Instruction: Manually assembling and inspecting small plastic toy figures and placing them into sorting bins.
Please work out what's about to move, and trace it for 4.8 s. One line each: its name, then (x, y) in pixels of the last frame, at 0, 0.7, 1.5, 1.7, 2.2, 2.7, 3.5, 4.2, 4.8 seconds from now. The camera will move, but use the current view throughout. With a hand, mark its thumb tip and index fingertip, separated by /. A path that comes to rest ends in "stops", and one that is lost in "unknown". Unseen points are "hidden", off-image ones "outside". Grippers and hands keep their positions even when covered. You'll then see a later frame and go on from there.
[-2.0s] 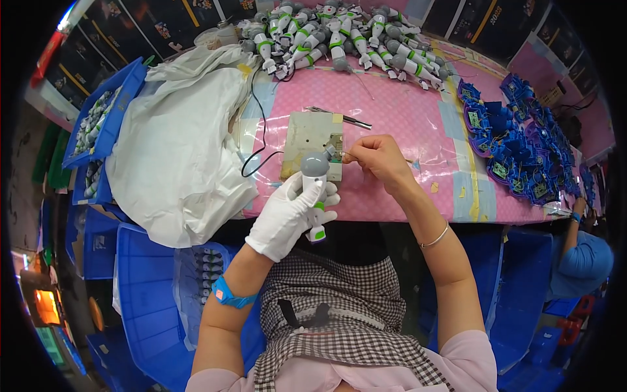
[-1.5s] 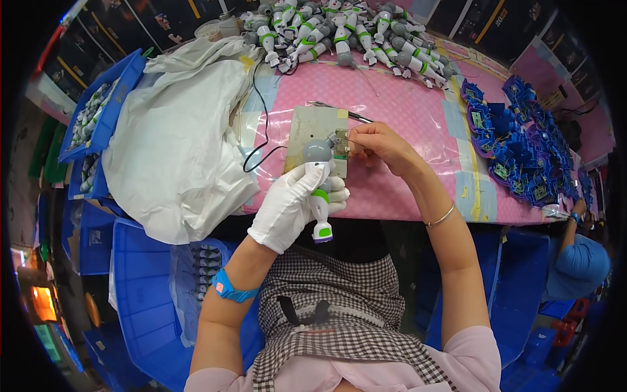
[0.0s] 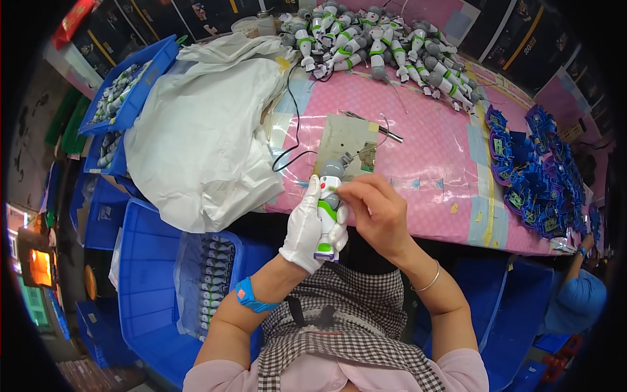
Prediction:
white and green toy figure with gray head: (328, 208) (318, 215) (208, 335) (214, 328) (208, 343) stops
white and green toy figure with gray head: (377, 54) hidden hidden hidden hidden hidden (303, 135) (315, 164) (372, 216)
left hand: (310, 178)/(339, 195) (332, 162)/(356, 177) (208, 325)/(211, 330) (212, 321)/(209, 326) (208, 305)/(206, 309) (155, 252)/(149, 248) (278, 107)/(284, 96) (276, 120)/(318, 121) (380, 212)/(380, 208)
right hand: (346, 196)/(344, 190) (369, 181)/(364, 178) (412, 147)/(417, 139) (422, 143)/(428, 134) (402, 88)/(394, 75) (411, 63)/(419, 66) (359, 150)/(338, 147) (334, 211)/(329, 188) (430, 145)/(425, 137)

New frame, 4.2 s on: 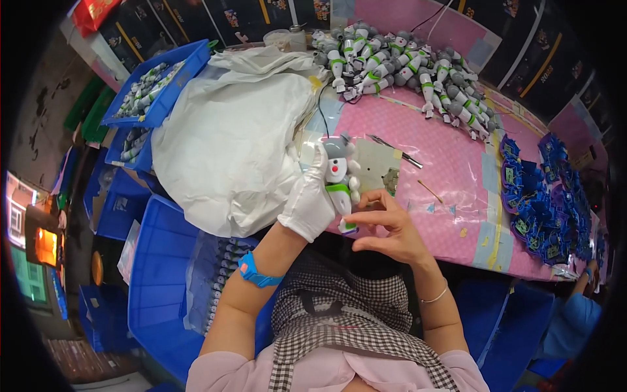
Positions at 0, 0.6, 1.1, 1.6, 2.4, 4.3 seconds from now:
white and green toy figure with gray head: (338, 186) (375, 255) (358, 234) (358, 222) (220, 236) hidden
left hand: (310, 149)/(348, 152) (397, 239)/(396, 234) (372, 226)/(371, 225) (364, 199)/(375, 204) (226, 221)/(223, 222) (184, 319)/(177, 321)
right hand: (356, 237)/(354, 216) (446, 177)/(442, 168) (400, 189)/(393, 195) (395, 190)/(394, 202) (421, 162)/(414, 150) (507, 144)/(508, 141)

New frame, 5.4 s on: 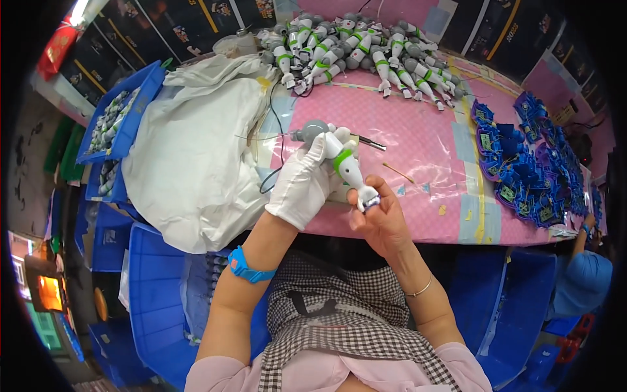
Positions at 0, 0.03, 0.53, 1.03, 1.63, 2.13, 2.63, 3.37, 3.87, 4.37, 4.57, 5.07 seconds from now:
white and green toy figure with gray head: (340, 160) (340, 161) (301, 208) (324, 254) (319, 220) (322, 219) (323, 217) (323, 219) (199, 277) hidden hidden hidden
white and green toy figure with gray head: (283, 61) (283, 61) (283, 61) (283, 61) (283, 61) (283, 61) (283, 61) (283, 61) (283, 61) (283, 61) (283, 61) (288, 88)
left hand: (316, 137)/(332, 129) (314, 138)/(332, 130) (274, 169)/(318, 168) (307, 209)/(351, 229) (324, 200)/(331, 199) (330, 206)/(333, 199) (329, 201)/(337, 197) (321, 214)/(324, 222) (195, 266)/(198, 269) (215, 250)/(221, 243) (214, 226)/(221, 220) (184, 268)/(180, 268)
right hand: (376, 206)/(364, 176) (370, 213)/(362, 179) (329, 265)/(316, 244) (380, 170)/(370, 167) (358, 174)/(356, 180) (361, 178)/(363, 178) (364, 182)/(366, 177) (369, 162)/(378, 159) (396, 115)/(391, 107) (432, 123)/(432, 122) (363, 72)/(365, 71) (283, 74)/(288, 52)

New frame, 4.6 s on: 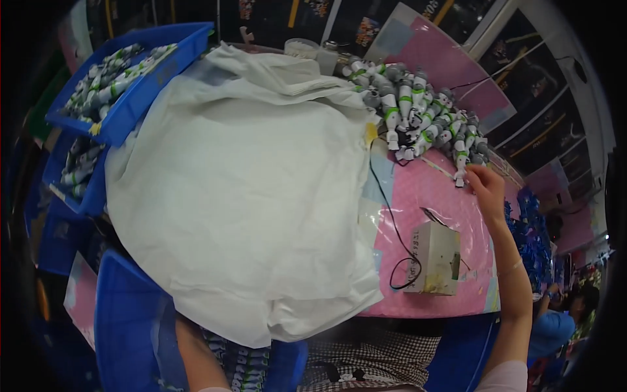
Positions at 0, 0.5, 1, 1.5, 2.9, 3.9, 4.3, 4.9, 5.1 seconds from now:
white and green toy figure with gray head: (390, 113) (400, 154) (408, 206) (412, 263) (402, 341) (391, 295) (396, 288) (403, 281) (398, 280)
left hand: (196, 254)/(204, 248) (166, 310)/(159, 306) (394, 255)/(379, 234) (439, 243)/(437, 212) (418, 307)/(428, 315) (437, 297)/(428, 288) (438, 295)/(432, 289) (440, 292)/(435, 290) (434, 297)/(426, 297)
right hand: (468, 174)/(466, 171) (370, 125)/(382, 102) (457, 175)/(461, 155) (462, 289)/(441, 281) (467, 273)/(455, 265) (439, 268)/(437, 268) (442, 266)/(442, 268) (441, 263)/(443, 266) (435, 261)/(440, 264)

